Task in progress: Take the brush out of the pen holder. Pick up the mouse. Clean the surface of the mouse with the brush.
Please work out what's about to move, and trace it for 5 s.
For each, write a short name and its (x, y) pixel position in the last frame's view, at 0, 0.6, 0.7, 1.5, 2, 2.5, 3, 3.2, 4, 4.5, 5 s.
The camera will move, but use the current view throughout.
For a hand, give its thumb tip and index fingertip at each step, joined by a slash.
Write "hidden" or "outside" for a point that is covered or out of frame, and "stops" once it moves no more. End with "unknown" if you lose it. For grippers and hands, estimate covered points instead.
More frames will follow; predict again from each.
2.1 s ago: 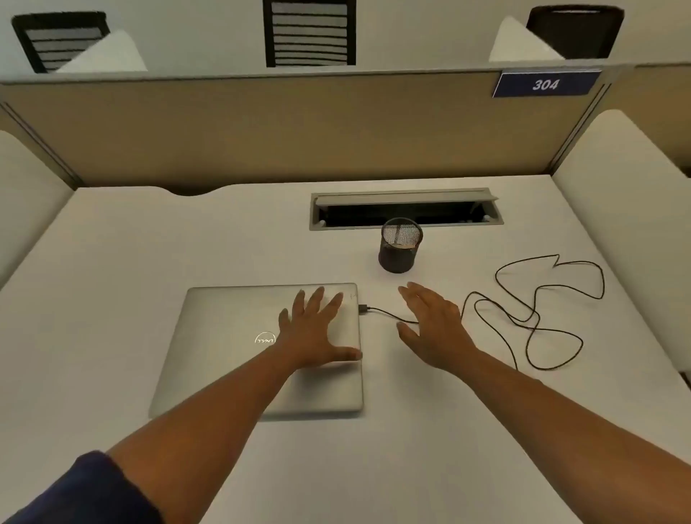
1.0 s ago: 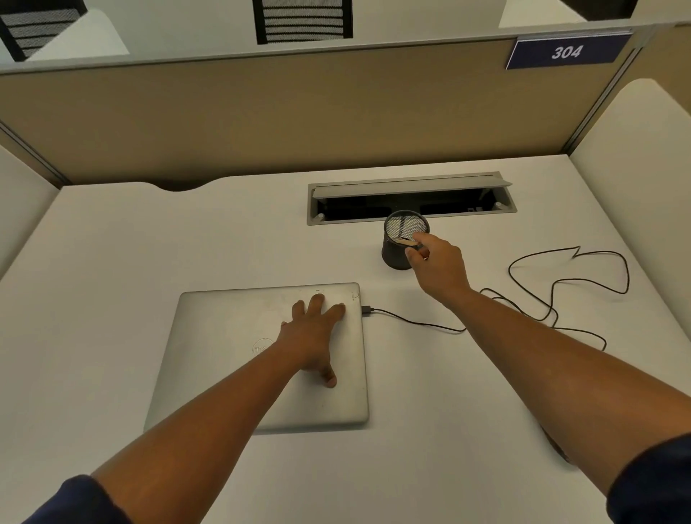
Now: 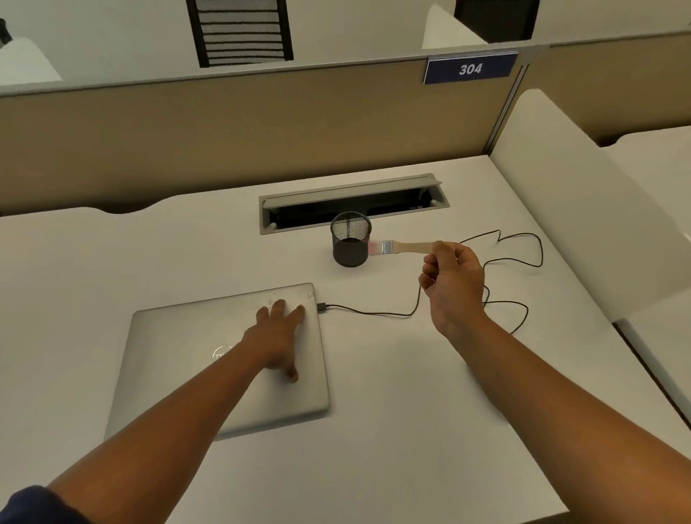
small wooden-handled brush: (413, 247) (562, 334) (583, 349) (627, 392) outside outside outside outside hidden outside outside
black wired mouse: (499, 392) (499, 392) (499, 392) (510, 395) (528, 506) outside outside outside outside outside outside
left hand: (304, 376)/(305, 304) (518, 423)/(470, 324) (533, 431)/(475, 330) (531, 444)/(496, 345) outside/(545, 435) outside outside outside outside outside outside
right hand: (441, 249)/(439, 249) (579, 339)/(572, 338) (590, 351)/(586, 351) (597, 380)/(594, 378) (634, 520)/(637, 515) outside outside outside outside outside outside

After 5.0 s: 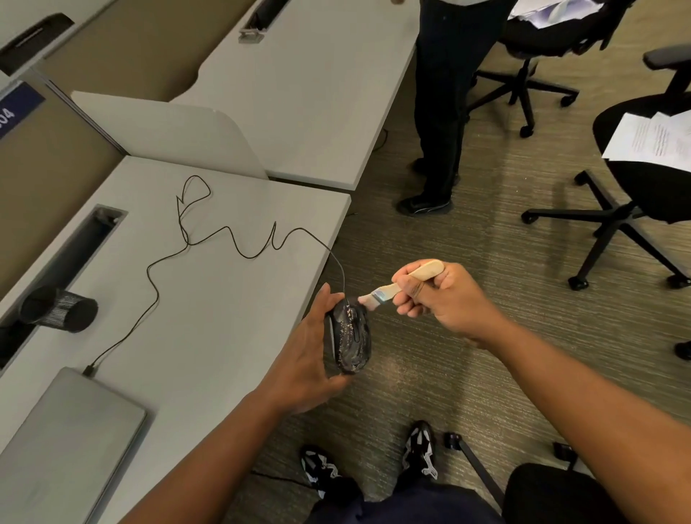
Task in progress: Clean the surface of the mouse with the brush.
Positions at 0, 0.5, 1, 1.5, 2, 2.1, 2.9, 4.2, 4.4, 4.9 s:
small wooden-handled brush: (401, 286) (397, 280) (405, 279) (401, 287) (401, 280) (400, 291) (399, 289) (416, 306) (409, 306) (410, 307)
right hand: (399, 278)/(392, 280) (396, 272)/(389, 278) (402, 270)/(394, 276) (400, 278)/(393, 281) (399, 279)/(392, 280) (398, 284)/(391, 286) (403, 289)/(393, 287) (410, 298)/(403, 302) (407, 303)/(400, 308) (409, 304)/(399, 308)

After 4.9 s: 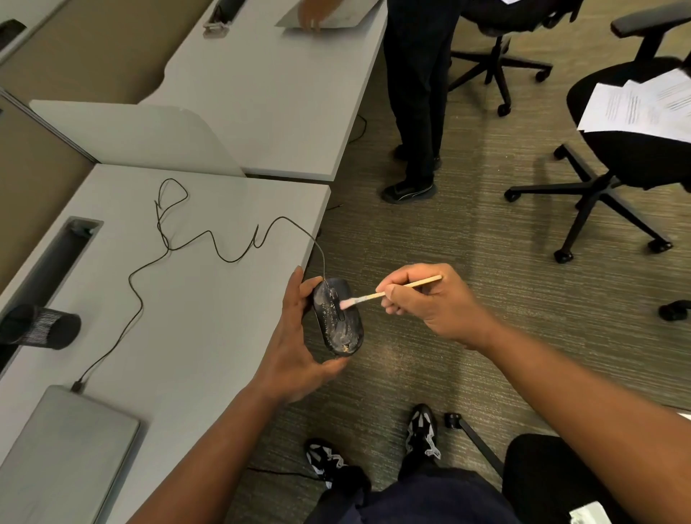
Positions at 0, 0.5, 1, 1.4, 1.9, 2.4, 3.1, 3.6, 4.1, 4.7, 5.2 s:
small wooden-handled brush: (391, 292) (396, 290) (396, 289) (389, 294) (392, 292) (390, 293) (391, 294) (388, 309) (395, 311) (393, 310) (386, 318)
black wired mouse: (338, 317) (334, 316) (333, 314) (332, 314) (329, 317) (330, 319) (329, 313) (324, 314) (324, 320) (324, 326) (324, 326)
left hand: (349, 361)/(304, 268) (348, 359)/(301, 267) (348, 359)/(299, 266) (347, 358)/(296, 268) (345, 360)/(295, 270) (344, 363)/(297, 273) (347, 357)/(296, 268) (348, 353)/(293, 263) (348, 358)/(291, 267) (346, 365)/(289, 274) (346, 364)/(290, 273)
right hand: (390, 289)/(381, 294) (390, 289)/(381, 294) (389, 286)/(383, 292) (387, 292)/(378, 297) (384, 291)/(376, 296) (381, 293)/(376, 298) (383, 305)/(376, 297) (383, 314)/(377, 311) (390, 321)/(381, 310) (390, 315)/(379, 310) (382, 322)/(373, 319)

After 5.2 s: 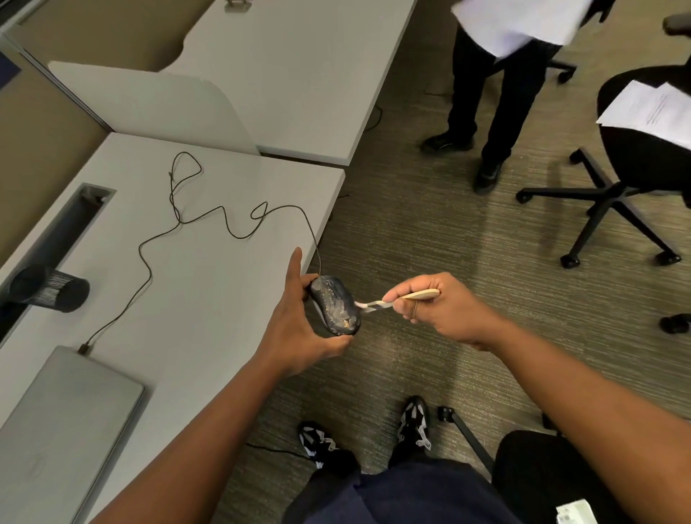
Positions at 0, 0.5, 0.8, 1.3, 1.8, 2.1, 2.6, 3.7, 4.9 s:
small wooden-handled brush: (397, 301) (397, 294) (403, 301) (400, 300) (401, 301) (401, 298) (394, 308) (365, 314) (377, 310)
left hand: (353, 344)/(304, 251) (352, 336)/(298, 248) (352, 337)/(299, 248) (353, 339)/(301, 252) (355, 330)/(305, 255) (356, 328)/(306, 255) (360, 329)/(307, 252) (358, 330)/(305, 250) (363, 333)/(311, 252)
right hand: (392, 305)/(384, 301) (396, 295)/(387, 296) (398, 305)/(393, 299) (397, 310)/(391, 302) (397, 309)/(391, 300) (397, 306)/(389, 299) (391, 317)/(383, 312) (366, 314)/(356, 315) (375, 312)/(367, 314)

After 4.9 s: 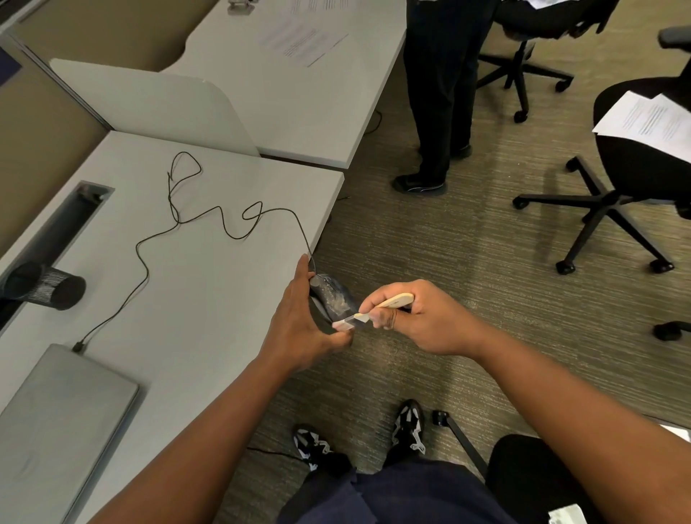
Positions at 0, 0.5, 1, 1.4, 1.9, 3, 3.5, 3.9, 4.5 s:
small wooden-handled brush: (374, 312) (397, 306) (372, 303) (381, 298) (393, 290) (398, 292) (382, 299) (386, 297) (393, 296)
left hand: (359, 335)/(310, 254) (362, 335)/(311, 252) (365, 338)/(313, 252) (365, 340)/(314, 252) (368, 336)/(320, 249) (365, 339)/(327, 253) (366, 342)/(321, 250) (368, 341)/(320, 253) (363, 342)/(314, 250)
right hand: (371, 314)/(364, 316) (392, 308)/(385, 310) (367, 297)/(364, 303) (377, 291)/(374, 298) (389, 280)/(386, 289) (385, 288)/(388, 299) (375, 294)/(375, 304) (376, 292)/(379, 303) (385, 293)/(386, 305)

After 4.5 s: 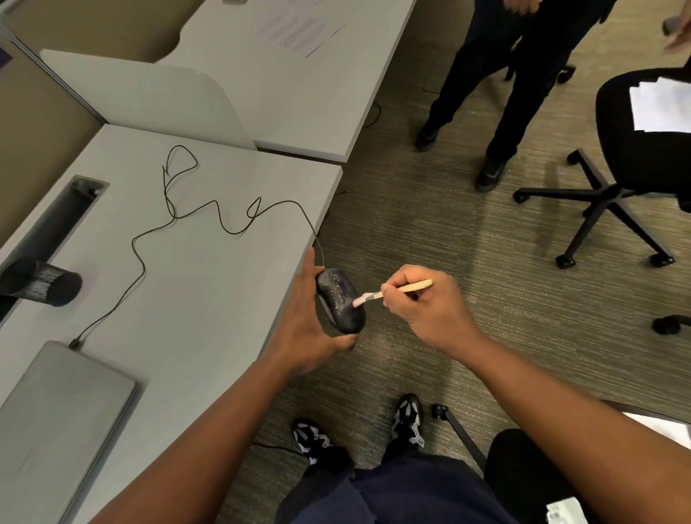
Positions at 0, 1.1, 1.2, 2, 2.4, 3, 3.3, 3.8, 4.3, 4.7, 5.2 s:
small wooden-handled brush: (392, 292) (390, 292) (378, 303) (377, 301) (377, 303) (388, 286) (384, 287) (396, 277) (387, 279) (385, 272) (386, 267)
black wired mouse: (340, 301) (341, 302) (343, 302) (344, 305) (346, 309) (347, 314) (347, 311) (347, 311) (351, 315) (357, 317) (359, 317)
left hand: (361, 338)/(311, 246) (358, 345)/(309, 245) (358, 344)/(310, 246) (362, 348)/(314, 247) (364, 352)/(317, 250) (364, 359)/(318, 254) (367, 355)/(318, 250) (363, 356)/(317, 251) (360, 361)/(320, 252) (363, 362)/(323, 254) (366, 365)/(322, 255)
right hand: (384, 289)/(385, 301) (379, 294)/(380, 304) (371, 301)/(372, 310) (367, 299)/(370, 309) (366, 303)/(369, 312) (378, 282)/(379, 294) (378, 281)/(381, 293) (388, 270)/(388, 281) (376, 276)/(377, 280) (376, 275)/(379, 278) (377, 266)/(379, 272)

